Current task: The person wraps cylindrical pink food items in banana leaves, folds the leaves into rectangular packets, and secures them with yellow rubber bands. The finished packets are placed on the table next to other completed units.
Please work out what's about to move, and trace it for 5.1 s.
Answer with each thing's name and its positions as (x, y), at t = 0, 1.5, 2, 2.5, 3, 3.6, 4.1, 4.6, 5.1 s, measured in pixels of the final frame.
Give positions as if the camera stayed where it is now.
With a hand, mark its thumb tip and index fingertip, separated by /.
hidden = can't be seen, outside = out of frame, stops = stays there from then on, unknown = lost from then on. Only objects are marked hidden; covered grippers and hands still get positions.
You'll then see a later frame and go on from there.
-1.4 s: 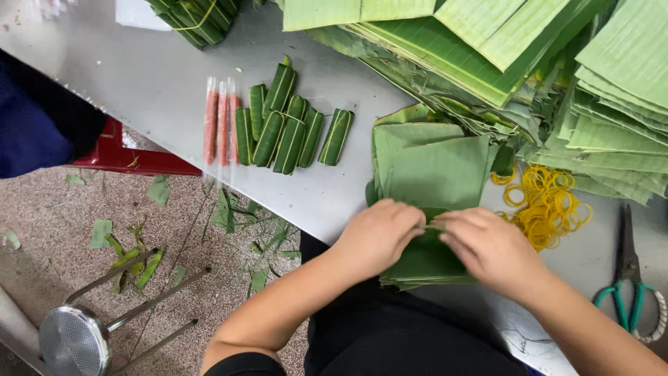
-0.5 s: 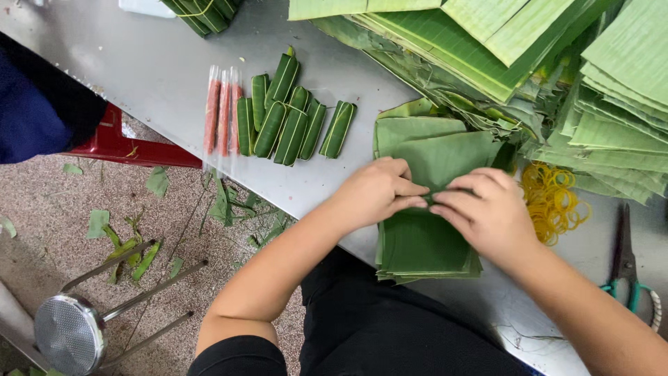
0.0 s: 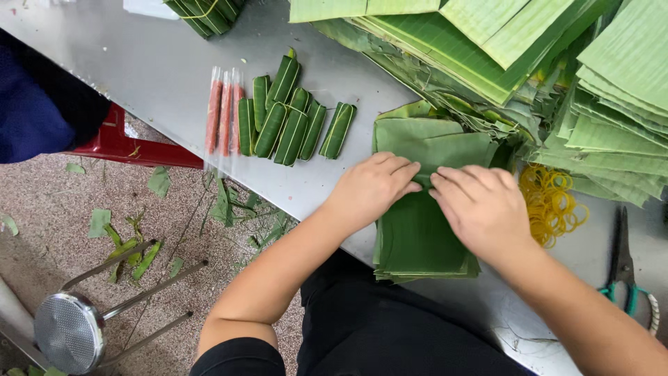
banana leaf packet: (426, 180) (417, 243) (420, 251) (441, 257) (439, 248) (438, 236) (440, 245) (415, 246) (405, 212)
yellow rubber band: hidden hidden hidden hidden hidden hidden hidden (441, 224) (400, 212)
left hand: (417, 193)/(416, 165) (400, 281)/(409, 192) (414, 256)/(427, 212) (419, 256)/(441, 245) (426, 277)/(452, 217) (439, 282)/(434, 199) (437, 288)/(437, 198) (401, 298)/(438, 204) (410, 255)/(399, 168)
right hand: (435, 194)/(436, 173) (423, 274)/(418, 203) (413, 265)/(409, 235) (419, 271)/(422, 240) (454, 236)/(440, 223) (508, 203)/(515, 189) (580, 196)/(582, 192) (460, 241)/(456, 240) (423, 268)/(428, 266)

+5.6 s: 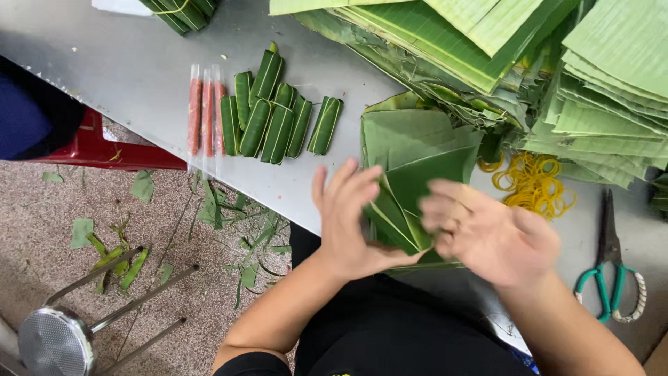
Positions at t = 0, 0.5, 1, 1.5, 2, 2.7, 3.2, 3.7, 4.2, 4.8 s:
banana leaf packet: (397, 217) (420, 210) (409, 265) (314, 142) (306, 138) stops
long pale banana leaf pieces: (334, 4) (334, 4) (334, 4) (334, 4) (334, 4) (334, 4) (334, 4) (283, 54) (229, 105) (330, 75)
banana leaf wrapper: (428, 178) (428, 178) (428, 178) (427, 205) (426, 221) (418, 225) (406, 217) stops
yellow rubber band: (392, 219) (410, 215) (402, 263) (354, 197) (313, 139) stops
left hand: (423, 244)/(369, 175) (434, 250)/(405, 168) (387, 305)/(425, 215) (299, 176)/(305, 119) (395, 252)/(391, 261) (416, 215)/(391, 146) (386, 159)/(357, 120) (342, 137)/(343, 105) (194, 114)/(214, 85) (286, 74)/(317, 62)
right hand: (485, 229)/(433, 209) (437, 250)/(425, 211) (456, 232)/(433, 244) (405, 268)/(407, 224) (443, 232)/(436, 228) (484, 213)/(482, 176) (425, 73)/(421, 53) (388, 24)/(382, 12) (458, 66)/(429, 32) (409, 111)/(373, 102)

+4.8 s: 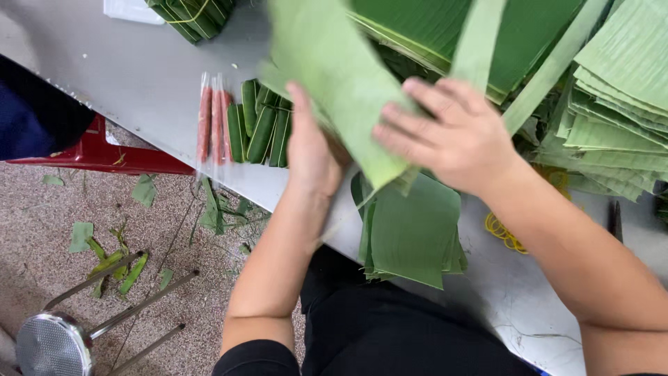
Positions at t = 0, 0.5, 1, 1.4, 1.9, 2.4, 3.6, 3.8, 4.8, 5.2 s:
pink meat stick in plastic: (204, 122) (204, 122) (204, 122) (204, 122) (204, 122) (204, 122) (204, 122) (204, 122) (199, 114) (283, 145)
long pale banana leaf pieces: (339, 84) (66, 251) (350, 138) (410, 159) (515, 119) (563, 132) (429, 265) (442, 245) (407, 190) (410, 189)
thin banana leaf strip: hidden hidden hidden (369, 226) (263, 224) hidden hidden hidden hidden hidden
left hand: (293, 83)/(322, 70) outside (336, 194)/(328, 171) (372, 214)/(381, 216) (282, 240)/(246, 205) (312, 218)/(302, 210) (417, 268)/(414, 257) (415, 275)/(410, 245) (198, 128)/(184, 119) (303, 184)/(296, 157)
right hand: (415, 119)/(381, 110) (531, 25)/outside (398, 147)/(369, 127) (444, 151)/(440, 132) (512, 153)/(513, 135) (608, 125)/(600, 96) (447, 243)/(459, 230) (473, 226)/(464, 215) (406, 241)/(383, 217) (397, 241)/(391, 209)

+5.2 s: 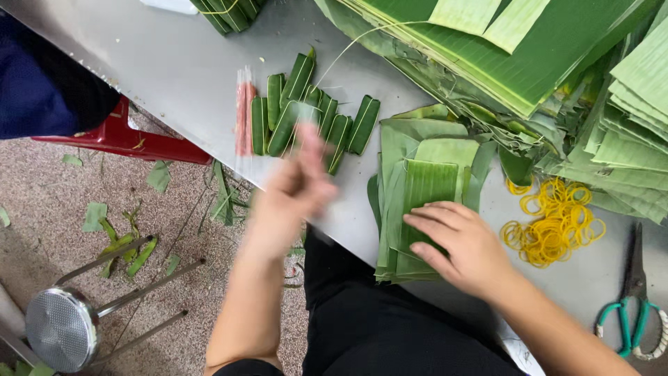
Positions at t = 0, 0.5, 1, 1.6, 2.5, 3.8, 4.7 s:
pink meat stick in plastic: (310, 146) (429, 232) (427, 228) hidden hidden hidden hidden
long pale banana leaf pieces: (430, 198) (432, 201) (432, 200) (429, 205) (428, 168) hidden hidden
banana leaf wrapper: (407, 263) (407, 263) (407, 263) (407, 263) (447, 226) (438, 208) (439, 171)
left hand: (324, 186)/(319, 159) (395, 222)/(395, 226) (410, 255)/(409, 227) (419, 227)/(419, 211) (413, 253)/(428, 235) (422, 212)/(424, 195) (426, 182)/(427, 146)
right hand: (413, 251)/(409, 218) (460, 237)/(456, 245) (440, 261)/(440, 232) (440, 231)/(441, 208) (446, 190)/(445, 163) (438, 220)/(442, 200) (440, 183)/(446, 150)

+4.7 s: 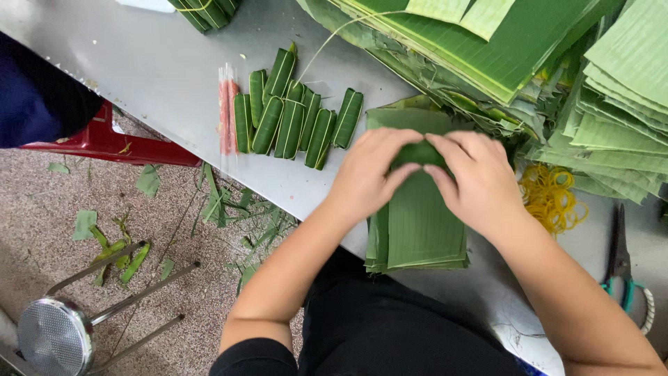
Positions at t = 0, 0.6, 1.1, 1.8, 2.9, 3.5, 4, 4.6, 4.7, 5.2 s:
banana leaf wrapper: (420, 155) (413, 218) (423, 222) (420, 252) (459, 258) (453, 241) (427, 230) (405, 211) (407, 210) (399, 224)
yellow rubber band: hidden hidden hidden hidden hidden hidden (407, 234) (394, 218) (397, 216) (392, 236)
left hand: (414, 171)/(413, 135) (420, 232)/(419, 204) (418, 269)/(420, 193) (406, 249)/(443, 241) (433, 297)/(441, 222) (431, 280)/(434, 206) (400, 278)/(423, 196) (405, 260)/(394, 174) (405, 262)/(402, 177) (414, 251)/(378, 189)
right hand: (427, 172)/(431, 138) (420, 264)/(416, 219) (426, 263)/(421, 216) (414, 259)/(414, 239) (448, 229)/(420, 221) (556, 187)/(562, 187) (448, 224)/(447, 216) (420, 274)/(420, 266) (417, 266)/(417, 255) (476, 231)/(433, 210)

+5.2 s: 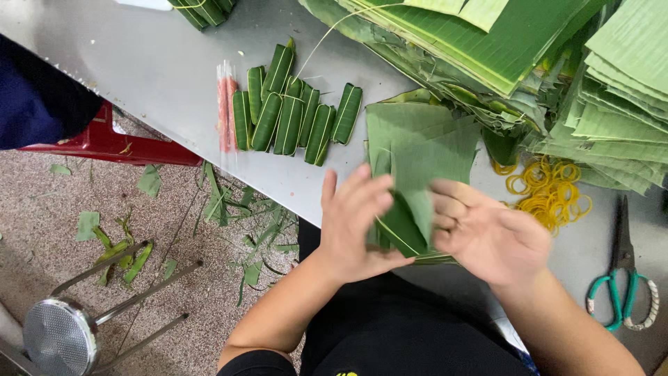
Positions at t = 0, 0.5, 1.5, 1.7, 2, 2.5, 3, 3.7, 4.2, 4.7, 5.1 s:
banana leaf wrapper: (400, 225) (416, 221) (394, 226) (399, 243) (395, 237) (403, 254) (391, 206) (420, 208) (449, 203) (436, 216) (433, 229)
yellow rubber band: (395, 234) (406, 226) (394, 218) (400, 234) (399, 231) (411, 252) (390, 238) hidden hidden hidden hidden
left hand: (417, 249)/(380, 187) (424, 268)/(413, 187) (391, 239)/(412, 199) (390, 239)/(411, 210) (403, 248)/(409, 216) (408, 263)/(420, 238) (407, 226)/(401, 164) (411, 205)/(406, 168) (426, 239)/(420, 206) (409, 262)/(411, 244) (414, 261)/(420, 235)
right hand: (480, 229)/(436, 207) (433, 261)/(414, 220) (434, 236)/(431, 215) (423, 246)/(425, 228) (420, 237)/(423, 227) (447, 240)/(440, 241) (404, 250)/(409, 242) (540, 192)/(559, 186) (445, 224)/(451, 190) (433, 228)/(429, 209) (444, 257)/(431, 210)

